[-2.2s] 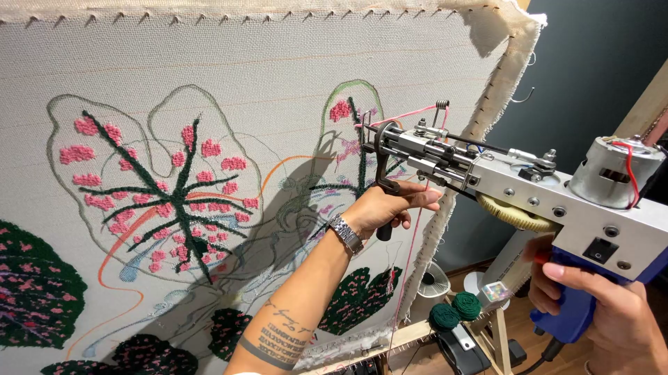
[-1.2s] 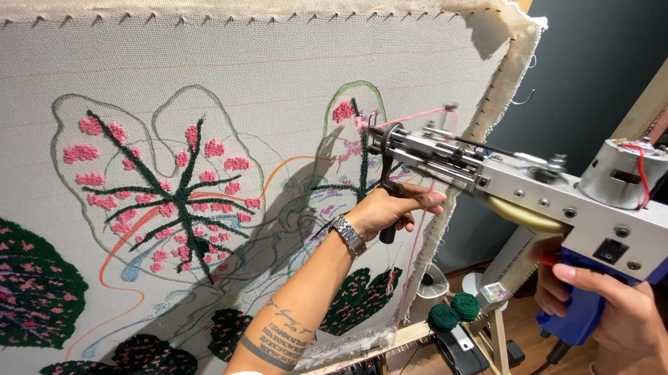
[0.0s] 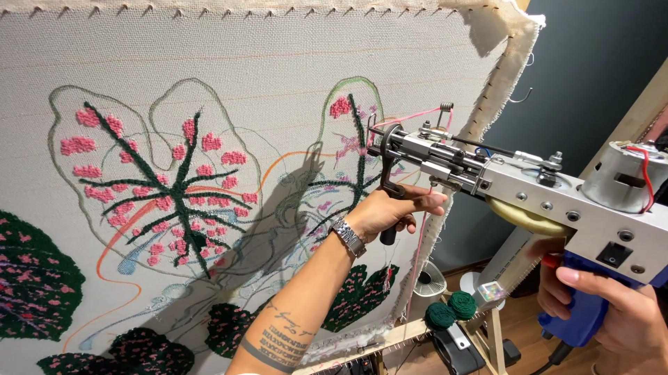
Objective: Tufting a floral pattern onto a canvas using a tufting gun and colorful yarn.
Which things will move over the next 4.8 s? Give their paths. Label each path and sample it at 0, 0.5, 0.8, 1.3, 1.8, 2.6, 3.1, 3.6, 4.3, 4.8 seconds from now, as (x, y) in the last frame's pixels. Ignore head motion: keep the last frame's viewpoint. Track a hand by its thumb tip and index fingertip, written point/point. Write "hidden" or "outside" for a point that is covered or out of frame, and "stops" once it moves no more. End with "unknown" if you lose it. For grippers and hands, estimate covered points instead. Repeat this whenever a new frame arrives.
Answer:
tufting gun: (538, 197) (526, 187) (510, 175) (486, 167) (481, 168) (488, 179) (546, 227) (497, 229) (321, 255) (331, 260)
pink yarn strand: (413, 115) (404, 105) (399, 103) (397, 97) (397, 94) (399, 101) (422, 140) (377, 179) (205, 274) (217, 273)
left hand: (434, 200)/(443, 201) (425, 188)/(434, 189) (421, 181)/(429, 184) (416, 170)/(421, 175) (412, 167)/(417, 169) (414, 176)/(418, 181) (444, 221)/(453, 218) (405, 252)/(420, 240) (264, 295)/(268, 292) (273, 297)/(276, 294)
right hand: (566, 271)/(539, 250) (547, 255)/(528, 232) (536, 245)/(514, 228) (504, 238)/(490, 220) (501, 239)/(492, 227) (507, 251)/(495, 237) (575, 299)/(542, 271) (544, 284)/(523, 264) (369, 140)/(375, 147) (374, 186)/(387, 193)

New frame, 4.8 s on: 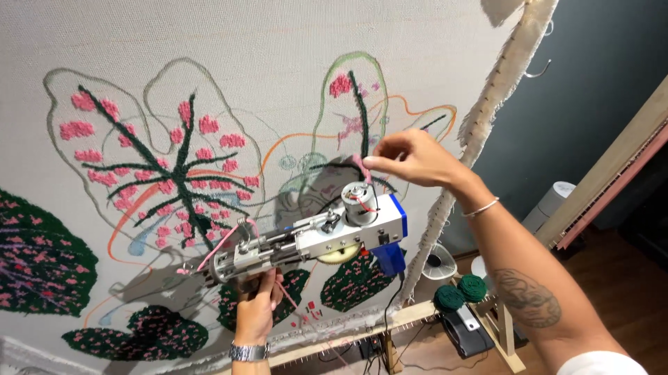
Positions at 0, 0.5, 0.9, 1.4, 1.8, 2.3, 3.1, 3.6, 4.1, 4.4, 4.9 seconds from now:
tufting gun: (329, 237) (351, 235) (386, 238) (403, 244) (400, 249) (400, 250) (414, 260) (437, 270) (426, 269) (424, 267) (433, 271)
pink yarn strand: (217, 247) (242, 238) (278, 227) (301, 224) (302, 226) (307, 237) (315, 236) (340, 235) (328, 234) (326, 233) (332, 231)
left hand: (272, 272)/(274, 269) (300, 273)/(304, 267) (325, 279)/(329, 264) (334, 267)/(339, 263) (331, 267)/(339, 270) (335, 272)/(341, 269) (342, 277)/(347, 273) (364, 285)/(365, 276) (364, 279)/(362, 278) (362, 281)/(362, 274) (366, 278)/(367, 271)
right hand: (369, 163)/(384, 171) (396, 260)/(387, 255) (443, 256)/(413, 255) (485, 246)/(448, 230) (471, 245)/(451, 229) (437, 246)/(431, 221) (457, 291)/(434, 276) (465, 302)/(448, 291) (466, 301)/(444, 285) (478, 296)/(445, 284) (461, 307)/(448, 292)

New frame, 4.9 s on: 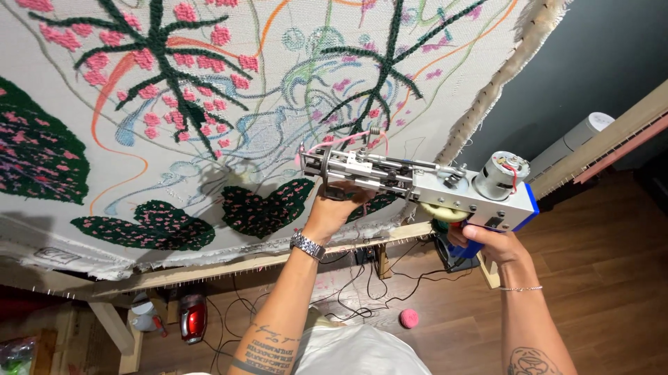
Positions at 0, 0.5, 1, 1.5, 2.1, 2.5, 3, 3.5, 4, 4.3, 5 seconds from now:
tufting gun: (444, 194) (453, 194) (491, 199) (500, 211) (506, 217) (507, 220) (506, 207) (475, 202) (457, 205) (463, 205) (517, 166)
pink yarn strand: (336, 143) (347, 142) (388, 139) (397, 151) (404, 155) (404, 157) (412, 140) (408, 150) (413, 149) (409, 149) (403, 90)
left hand: (369, 196)/(371, 189) (371, 197)/(376, 196) (354, 177)/(349, 151) (345, 164)/(350, 159) (333, 168)/(339, 169) (320, 171)/(337, 171) (421, 218)/(430, 222) (427, 221)/(417, 229) (418, 219)/(412, 228) (421, 215)/(412, 228) (415, 165)/(431, 167)
right hand: (466, 232)/(455, 217) (477, 232)/(461, 215) (521, 237)/(500, 210) (530, 252)/(519, 218) (538, 261)/(530, 229) (539, 263)/(523, 232) (540, 247)/(503, 223) (487, 245)/(469, 243) (467, 252)/(452, 250) (470, 252)/(456, 249) (561, 241)/(540, 211)

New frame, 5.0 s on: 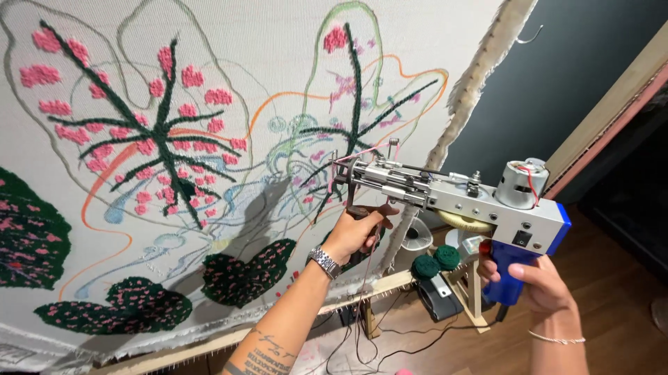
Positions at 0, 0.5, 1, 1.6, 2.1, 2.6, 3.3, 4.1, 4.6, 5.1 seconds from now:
tufting gun: (464, 205) (495, 182) (512, 117) (500, 108) (478, 108) (485, 104) (501, 126) (445, 153) (331, 180) (342, 179)
pink yarn strand: (363, 152) (389, 116) (407, 31) (400, 29) (392, 26) (394, 18) (406, 35) (320, 98) (201, 172) (216, 173)
left hand: (382, 213)/(396, 213) (401, 187)/(413, 190) (424, 121)/(420, 129) (419, 115)/(413, 130) (412, 109)/(409, 113) (397, 118)/(412, 105) (417, 125)/(426, 121) (350, 166)/(364, 163) (263, 208)/(270, 206) (276, 207)/(289, 208)
right hand: (512, 265)/(491, 241) (519, 239)/(511, 232) (538, 179)/(527, 167) (523, 169)/(516, 159) (494, 167)/(492, 160) (503, 164)/(500, 161) (520, 186)/(506, 174) (608, 170)/(496, 129) (351, 59)/(372, 67) (425, 123)/(397, 138)

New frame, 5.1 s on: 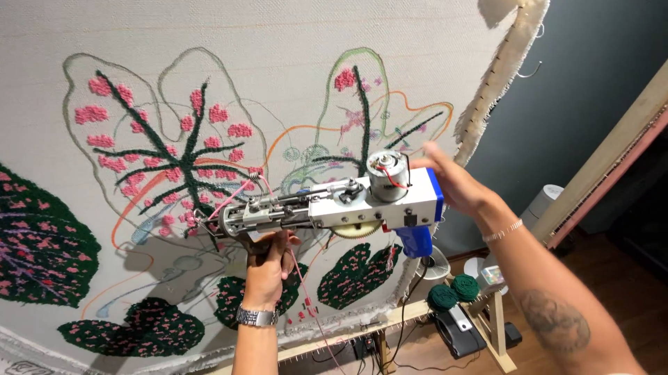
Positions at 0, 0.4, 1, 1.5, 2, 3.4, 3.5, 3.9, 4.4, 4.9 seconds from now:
tufting gun: (344, 209) (369, 205) (431, 257) (438, 267) (430, 269) (439, 301) stops
pink yarn strand: (228, 201) (262, 194) (334, 211) (353, 216) (351, 306) (352, 316) (354, 315) (353, 317) (354, 320) (352, 327)
left hand: (281, 234)/(293, 235) (304, 233)/(316, 230) (353, 270)/(359, 271) (369, 274)/(365, 277) (365, 267)/(358, 275) (362, 274)/(357, 270) (363, 276)/(363, 263) (361, 274)/(358, 269) (364, 276)/(364, 271) (363, 279)/(360, 279)
right hand: (421, 159)/(396, 172) (428, 224)/(413, 225) (446, 292)/(440, 281) (454, 303)/(446, 294) (469, 307)/(447, 292) (478, 305)/(464, 296) (479, 304)/(466, 295) (482, 306)/(469, 299) (500, 335)/(488, 328) (487, 310)/(479, 306)

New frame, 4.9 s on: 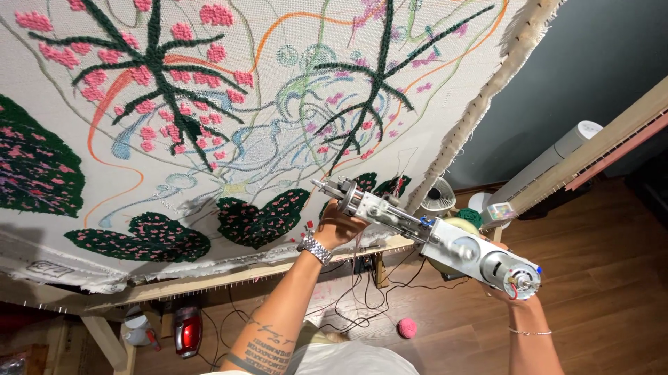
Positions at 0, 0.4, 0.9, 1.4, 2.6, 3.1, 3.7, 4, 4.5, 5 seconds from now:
tufting gun: (446, 242) (438, 239) (437, 232) (432, 234) (424, 236) (421, 234) (414, 220) (407, 212) (398, 204) (397, 202)
left hand: (371, 211)/(367, 211) (361, 214)/(368, 213) (367, 225)/(357, 228) (364, 231)/(343, 242) (355, 229)/(346, 235) (346, 226)/(340, 227) (344, 227)/(341, 222) (342, 222)/(340, 218) (335, 221)/(323, 234) (336, 217)/(329, 229)
right hand: (496, 251)/(488, 246) (492, 247)/(486, 243) (465, 271)/(465, 254) (453, 279)/(451, 266) (434, 276)/(438, 252) (425, 271)/(422, 256) (429, 262)/(425, 256) (432, 257)/(425, 249) (427, 249)/(421, 245) (427, 247)/(420, 242)

